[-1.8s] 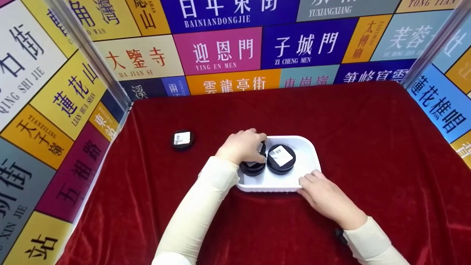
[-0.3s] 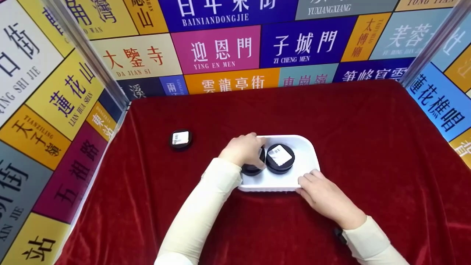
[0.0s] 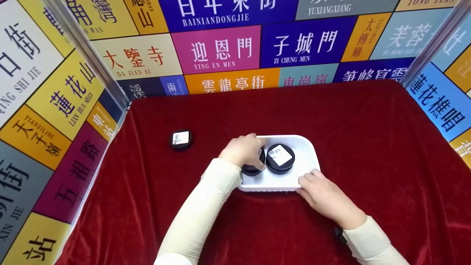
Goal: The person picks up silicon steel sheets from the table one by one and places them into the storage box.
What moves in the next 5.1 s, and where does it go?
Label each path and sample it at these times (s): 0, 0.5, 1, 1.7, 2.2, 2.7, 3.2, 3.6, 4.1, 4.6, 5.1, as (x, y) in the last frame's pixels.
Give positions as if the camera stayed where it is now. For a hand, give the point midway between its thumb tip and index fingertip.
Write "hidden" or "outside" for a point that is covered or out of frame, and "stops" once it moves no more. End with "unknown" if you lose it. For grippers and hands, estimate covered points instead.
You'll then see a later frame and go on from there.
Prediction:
left hand: (268, 155) (270, 153) (270, 154) (271, 151) (268, 144) (263, 142) (257, 140) (248, 136) (238, 132) (232, 135) (222, 137)

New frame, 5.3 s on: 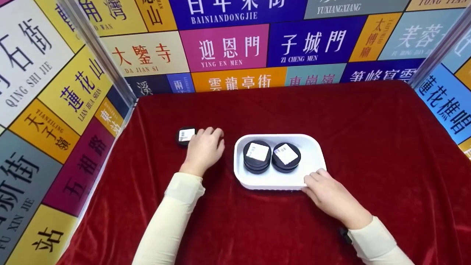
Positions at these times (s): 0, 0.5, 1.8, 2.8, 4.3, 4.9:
left hand: (226, 135) (220, 135) (208, 131) (205, 131) stops

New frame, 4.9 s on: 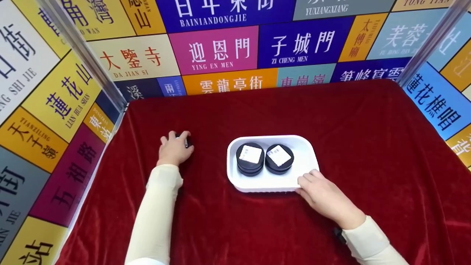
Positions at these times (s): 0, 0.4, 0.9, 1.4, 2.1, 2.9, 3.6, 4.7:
black round silicon steel sheet pack with white label: (181, 140) (182, 140) (187, 140) (192, 140) (201, 138) (211, 138) (221, 138) (236, 139)
left hand: (196, 137) (198, 138) (204, 136) (209, 136) (218, 136) (227, 136) (236, 135) (250, 137)

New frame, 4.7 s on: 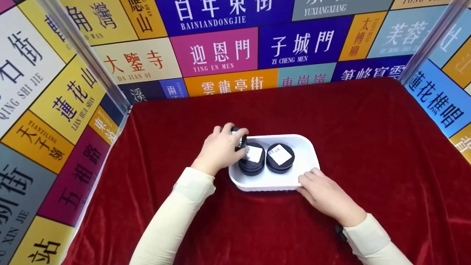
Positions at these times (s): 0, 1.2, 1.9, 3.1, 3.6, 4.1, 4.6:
black round silicon steel sheet pack with white label: (236, 138) (253, 141) (262, 144) (273, 146) (279, 147) (283, 147) (284, 148)
left hand: (251, 137) (268, 140) (277, 144) (288, 149) (294, 148) (298, 150) (299, 151)

